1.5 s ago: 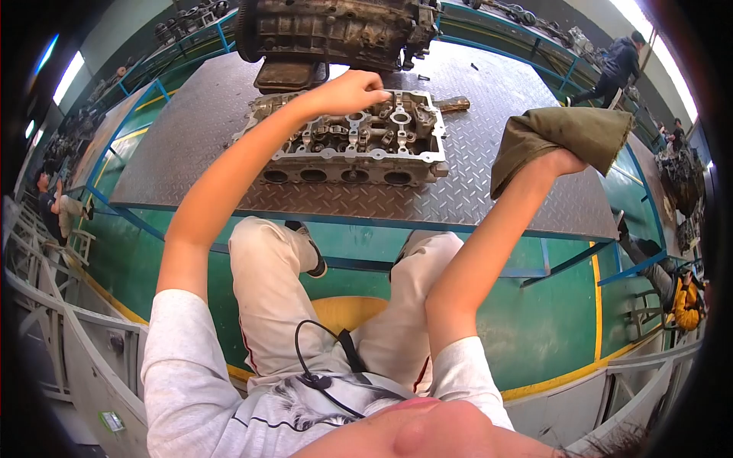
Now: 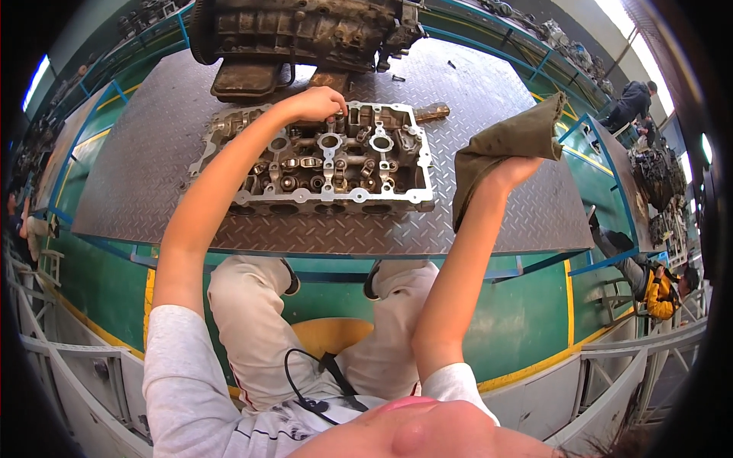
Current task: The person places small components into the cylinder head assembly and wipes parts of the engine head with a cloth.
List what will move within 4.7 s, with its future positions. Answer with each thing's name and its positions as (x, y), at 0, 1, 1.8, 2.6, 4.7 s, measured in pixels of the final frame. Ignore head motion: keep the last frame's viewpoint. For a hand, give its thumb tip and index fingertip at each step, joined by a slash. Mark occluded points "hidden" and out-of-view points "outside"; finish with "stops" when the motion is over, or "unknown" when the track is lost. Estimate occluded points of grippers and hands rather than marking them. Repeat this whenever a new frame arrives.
olive green cloth: (510, 142) (505, 140) (490, 145) (465, 98) (413, 155)
left hand: (337, 108)/(341, 115) (351, 119)/(339, 117) (362, 129)/(350, 124) (278, 109)/(276, 122) (124, 285)/(122, 276)
right hand: (550, 145)/(534, 120) (546, 140)/(529, 115) (538, 129)/(520, 110) (494, 101)/(474, 91) (285, 166)/(305, 150)

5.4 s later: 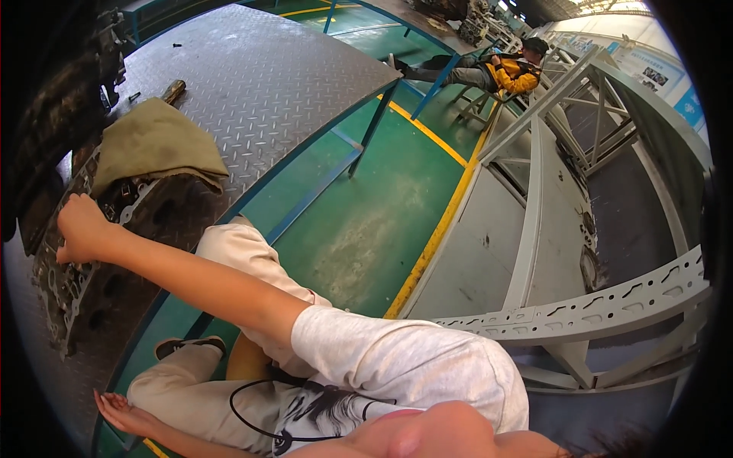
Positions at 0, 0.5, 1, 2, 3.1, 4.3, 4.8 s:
left hand: (101, 400)/(94, 389) (100, 395)/(93, 386) (101, 389)/(93, 378) (108, 457)/(106, 457) (100, 387)/(91, 383) (104, 367)/(95, 359) (114, 357)/(105, 348)
right hand: (65, 259)/(77, 239) (80, 262)/(80, 243) (82, 260)/(77, 247) (77, 263)/(83, 246) (91, 245)/(88, 241) (80, 238)/(79, 233) (81, 239)/(73, 231)

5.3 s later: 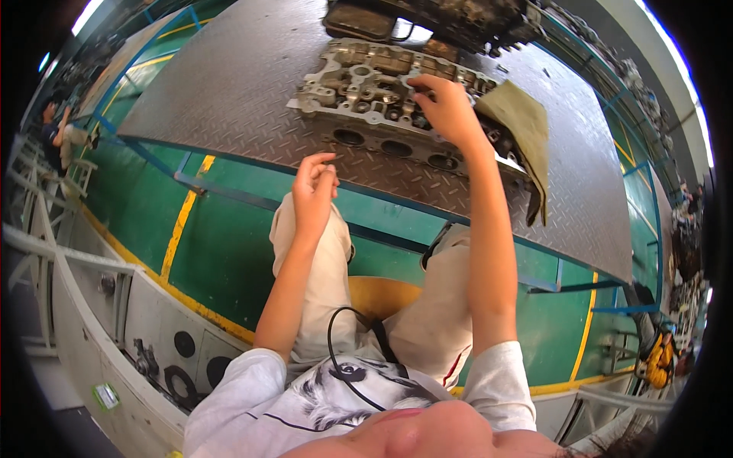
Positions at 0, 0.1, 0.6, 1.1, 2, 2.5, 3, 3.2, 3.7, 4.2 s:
olive green cloth: (521, 124) (521, 124) (521, 124) (521, 124) (521, 124) (536, 139) (525, 118) (513, 110) (520, 107) (517, 133)
left hand: (332, 168)/(334, 157) (341, 167)/(344, 159) (342, 172)/(344, 165) (344, 173)/(346, 166) (342, 174)/(345, 167) (355, 148)/(349, 144) (446, 110)/(438, 94) (441, 122)/(431, 107) (435, 114)/(435, 103) (430, 108)/(437, 96)
right hand: (416, 96)/(413, 82) (415, 102)/(414, 90) (403, 98)/(393, 85) (408, 88)/(430, 88) (441, 76)/(445, 88) (502, 97)/(506, 90) (491, 134)/(502, 109) (512, 132)/(521, 117) (537, 123)/(551, 119) (479, 117)/(483, 119)

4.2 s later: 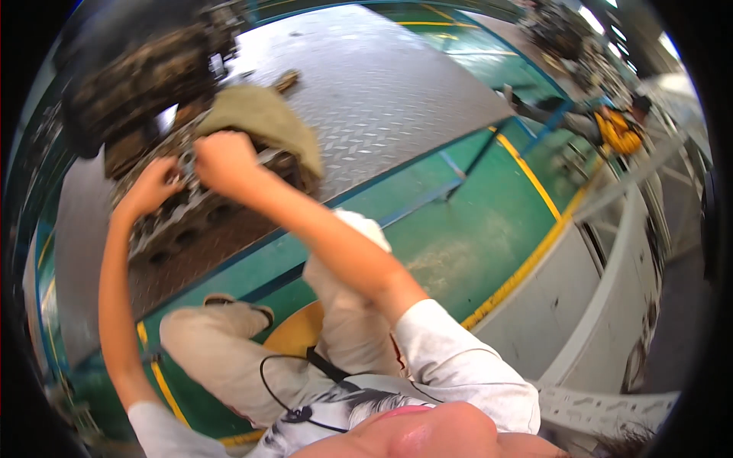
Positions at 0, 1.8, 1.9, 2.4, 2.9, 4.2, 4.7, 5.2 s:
left hand: (178, 188)/(175, 175) (176, 177)/(174, 167) (175, 176)/(172, 166) (176, 173)/(175, 163) (177, 169)/(177, 161) (181, 175)/(177, 163) (191, 170)/(189, 159) (160, 180)/(176, 156)
right hand: (202, 162)/(207, 159) (206, 179)/(205, 166) (206, 175)/(205, 163) (198, 171)/(200, 166) (197, 174)/(199, 166) (201, 163)/(199, 157) (209, 160)/(202, 150) (218, 145)/(203, 142)

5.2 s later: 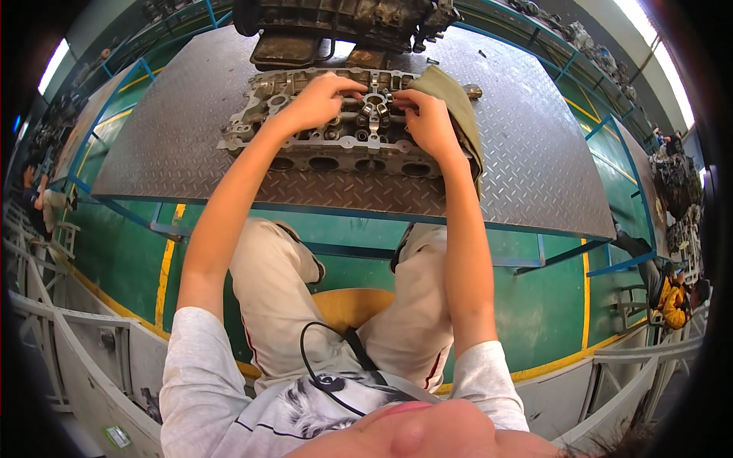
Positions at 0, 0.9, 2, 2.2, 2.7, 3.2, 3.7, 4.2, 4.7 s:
left hand: (337, 97)/(364, 89) (172, 209)/(164, 197) (337, 279)/(338, 260) (335, 278)/(337, 260) (244, 213)/(228, 199) (370, 281)/(372, 269) (362, 296)/(366, 282) (363, 293)/(366, 280) (362, 295)/(361, 284)
right hand: (410, 109)/(398, 96) (389, 123)/(386, 118) (401, 125)/(395, 120) (401, 124)/(398, 121) (406, 124)/(405, 114) (411, 130)/(410, 119) (404, 132)/(415, 121) (386, 117)/(402, 114) (412, 110)/(411, 108)

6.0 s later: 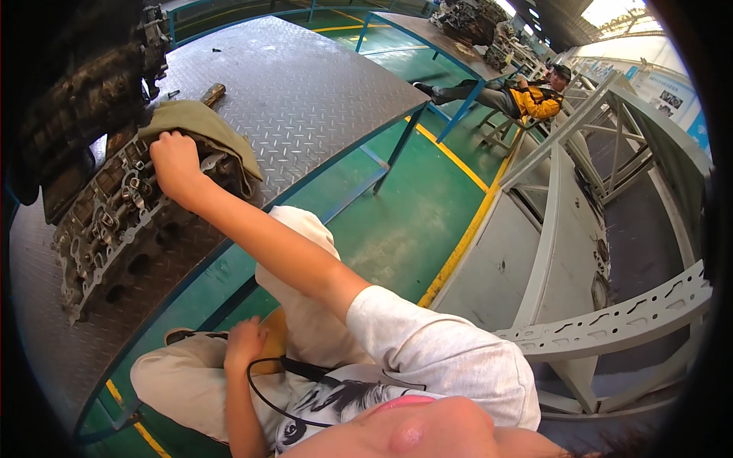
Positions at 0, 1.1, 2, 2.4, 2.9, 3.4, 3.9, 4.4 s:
olive green cloth: (202, 124) (202, 124) (202, 124) (202, 124) (202, 124) (202, 124) (202, 124) (179, 123)
right hand: (163, 162)/(163, 161) (163, 165)/(154, 163) (174, 176)/(167, 165) (166, 175)/(166, 164) (158, 177)/(165, 161) (164, 155)/(170, 144) (163, 147)/(173, 139) (196, 149)/(184, 118)

